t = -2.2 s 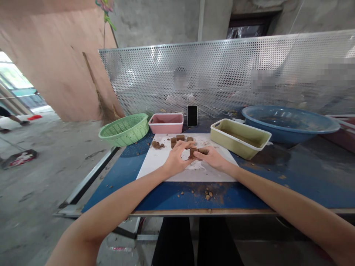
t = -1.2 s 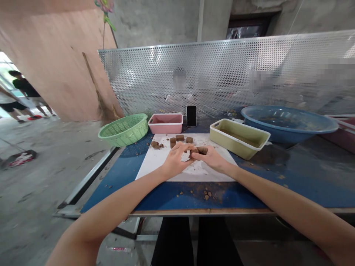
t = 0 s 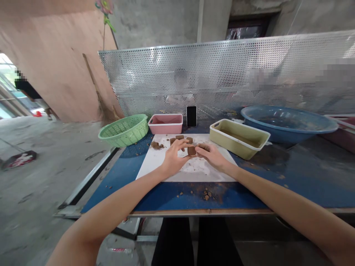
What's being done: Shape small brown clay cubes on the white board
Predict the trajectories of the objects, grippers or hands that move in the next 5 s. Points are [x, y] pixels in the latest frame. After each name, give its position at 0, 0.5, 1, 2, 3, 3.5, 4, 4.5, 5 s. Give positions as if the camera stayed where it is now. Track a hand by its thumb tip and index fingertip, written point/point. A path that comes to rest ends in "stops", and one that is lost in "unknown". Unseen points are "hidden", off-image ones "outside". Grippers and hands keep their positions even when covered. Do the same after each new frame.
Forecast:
small brown clay cube: [191, 151] [192, 152] [191, 152] [191, 150] [190, 150] [189, 154] [188, 156] stops
thin clay modelling tool: [204, 147] [203, 147] [203, 147] [204, 146] [206, 148] [207, 144] [199, 152] [195, 158] [197, 156]
left hand: [195, 154]/[192, 145] [196, 156]/[192, 146] [195, 156]/[193, 146] [195, 154]/[192, 146] [193, 155]/[189, 145] [191, 159]/[191, 144] [189, 159]/[187, 148] [189, 159]/[187, 148] [182, 156]/[180, 160]
right hand: [194, 148]/[198, 155] [193, 149]/[196, 154] [193, 147]/[194, 153] [195, 145]/[198, 152] [196, 149]/[198, 153] [200, 142]/[198, 147] [195, 152]/[194, 156] [193, 162]/[197, 168] [194, 157]/[191, 157]

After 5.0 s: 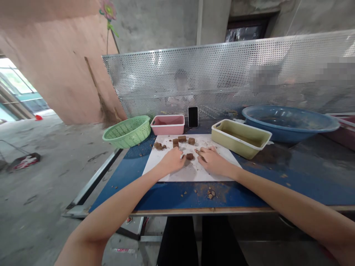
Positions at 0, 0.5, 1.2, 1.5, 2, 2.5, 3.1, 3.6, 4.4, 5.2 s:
left hand: [185, 155]/[183, 160] [187, 162]/[186, 166] [190, 156]/[187, 154] [191, 157]/[189, 155] [190, 157]/[189, 156] [193, 160]/[187, 156] [189, 159]/[186, 159] [191, 159]/[189, 157] stops
right hand: [197, 156]/[194, 156] [195, 161]/[194, 164] [194, 156]/[193, 154] [191, 156]/[190, 157] [192, 156]/[191, 157] [194, 155]/[191, 152] [191, 159]/[192, 157] [192, 156]/[191, 156] [194, 152]/[193, 156] [195, 158]/[200, 163]

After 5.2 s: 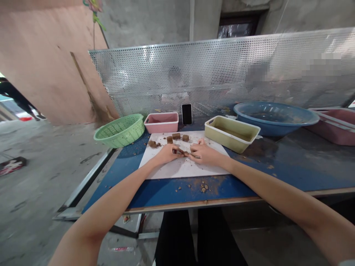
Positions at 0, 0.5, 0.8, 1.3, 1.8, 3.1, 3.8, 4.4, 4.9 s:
small brown clay cube: [185, 154] [186, 154] [187, 155] [186, 154] [186, 154] [185, 146] stops
thin clay modelling tool: [193, 155] [194, 150] [196, 148] [196, 150] [195, 150] hidden [198, 152] [196, 150] [197, 148]
left hand: [185, 156]/[182, 156] [187, 156]/[181, 156] [189, 159]/[184, 152] [189, 159]/[188, 149] [189, 159]/[186, 148] [188, 149]/[185, 143] [186, 146]/[181, 138] stops
right hand: [188, 155]/[193, 160] [190, 152]/[189, 154] stops

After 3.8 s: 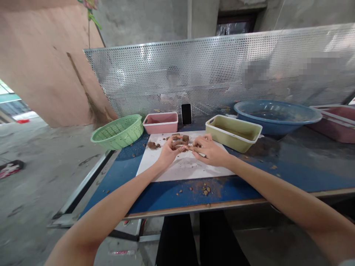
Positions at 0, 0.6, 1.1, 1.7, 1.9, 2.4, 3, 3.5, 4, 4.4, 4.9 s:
thin clay modelling tool: [199, 153] [197, 151] [197, 149] [195, 150] [195, 151] [196, 148] [198, 144] [197, 144] [198, 144] [197, 143] [200, 141]
right hand: [192, 152]/[183, 148] [191, 148]/[182, 144] [191, 148]/[182, 143] [191, 149]/[181, 142] [190, 150]/[181, 143] [191, 149]/[182, 142] [193, 144]/[189, 151] [194, 143]/[188, 149] [194, 142]/[188, 149] [194, 141]/[190, 148] [196, 138]/[193, 145]

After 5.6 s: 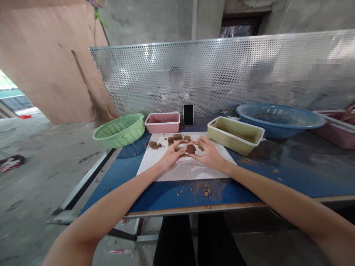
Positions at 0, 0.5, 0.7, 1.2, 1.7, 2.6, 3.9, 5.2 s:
left hand: [189, 147]/[189, 142] [188, 144]/[189, 143] [186, 142]/[186, 142] [182, 150]/[185, 141] [190, 147]/[190, 143] stops

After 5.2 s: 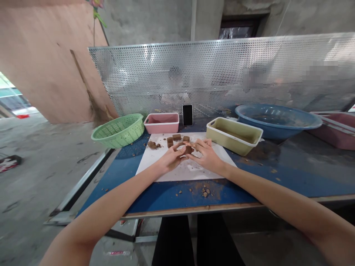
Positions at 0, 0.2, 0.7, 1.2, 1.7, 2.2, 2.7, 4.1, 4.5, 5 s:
thin clay modelling tool: hidden hidden hidden [198, 151] [195, 155] [193, 154] [194, 153] [194, 157] [194, 157] [196, 154]
left hand: [187, 147]/[187, 143] [187, 147]/[188, 143] [181, 145]/[181, 142] [190, 158]/[188, 147] stops
right hand: [187, 153]/[185, 146] [187, 153]/[186, 146] [186, 155]/[186, 154] [192, 151]/[195, 159] [190, 155]/[195, 162] [188, 154]/[187, 161] [189, 154]/[193, 162] [189, 157]/[189, 163] [190, 157]/[196, 164] [191, 154]/[200, 161]

